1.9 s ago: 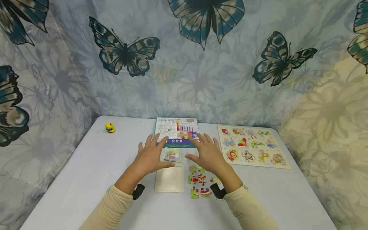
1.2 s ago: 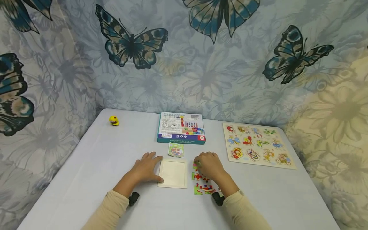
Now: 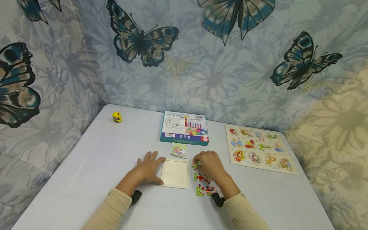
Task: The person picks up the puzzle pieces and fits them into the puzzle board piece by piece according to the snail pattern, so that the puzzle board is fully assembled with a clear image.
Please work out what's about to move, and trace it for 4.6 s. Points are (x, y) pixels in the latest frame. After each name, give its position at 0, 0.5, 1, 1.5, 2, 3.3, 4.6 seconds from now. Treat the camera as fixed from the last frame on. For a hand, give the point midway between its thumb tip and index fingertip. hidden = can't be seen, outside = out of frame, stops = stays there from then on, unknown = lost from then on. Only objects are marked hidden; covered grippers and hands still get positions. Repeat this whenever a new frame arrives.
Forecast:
green corner puzzle piece with pink flower: (196, 164) (175, 164) (169, 165) stops
green edge puzzle piece with red tab: hidden (209, 167) (209, 167) (209, 167) (209, 167) (209, 167) (177, 164)
right hand: (200, 164) (180, 164) (174, 166) (174, 166) (178, 167) (213, 169) (182, 167)

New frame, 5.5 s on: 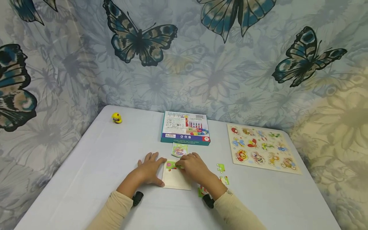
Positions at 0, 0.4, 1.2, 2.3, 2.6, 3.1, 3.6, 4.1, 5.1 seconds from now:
green corner puzzle piece with white spots: (221, 167) (221, 167) (222, 168) (202, 168) (188, 168) (185, 166) stops
right hand: (183, 169) (201, 167) (225, 170) (205, 169) (194, 168) (190, 168) (191, 169) (203, 177) (203, 178)

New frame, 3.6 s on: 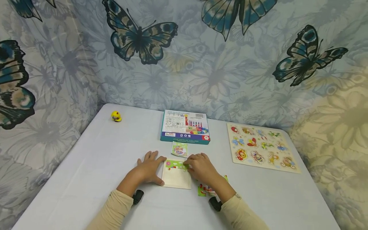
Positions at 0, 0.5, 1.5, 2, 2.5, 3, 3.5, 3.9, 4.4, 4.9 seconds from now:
green edge puzzle piece with red shell: hidden (200, 176) (198, 176) (179, 173) (170, 170) stops
right hand: (191, 168) (203, 176) (203, 177) (183, 173) (175, 173) (174, 172) (174, 172) (182, 172) (204, 175) (215, 178)

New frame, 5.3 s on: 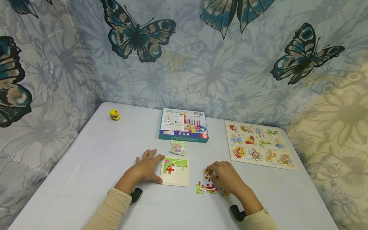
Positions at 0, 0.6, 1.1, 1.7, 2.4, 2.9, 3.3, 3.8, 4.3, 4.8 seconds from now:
red and white center puzzle piece: (208, 174) (200, 172) (180, 171) (176, 171) stops
right hand: (213, 175) (205, 173) (186, 173) (181, 172) (181, 172) (192, 173) (214, 174) (227, 177) (227, 178) (223, 177)

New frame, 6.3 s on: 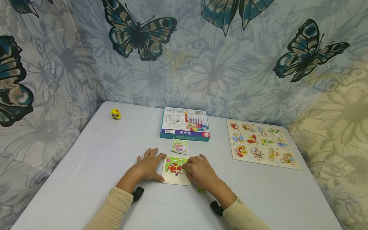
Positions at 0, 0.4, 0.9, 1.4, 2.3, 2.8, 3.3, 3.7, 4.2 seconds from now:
green corner puzzle piece with shell rim: (201, 190) (201, 190) (201, 190) (202, 187) (192, 182) (169, 176) stops
right hand: (188, 172) (189, 173) (203, 181) (208, 189) (198, 184) (175, 177) stops

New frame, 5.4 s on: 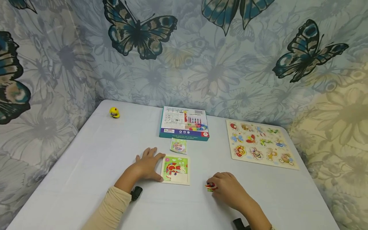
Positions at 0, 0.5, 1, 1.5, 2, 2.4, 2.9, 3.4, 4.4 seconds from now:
red and purple striped puzzle piece: (210, 187) (211, 187) (194, 179) (175, 176) stops
right hand: (215, 190) (216, 190) (199, 181) (181, 179) (179, 178) (180, 178) (179, 178) (181, 182) (231, 194)

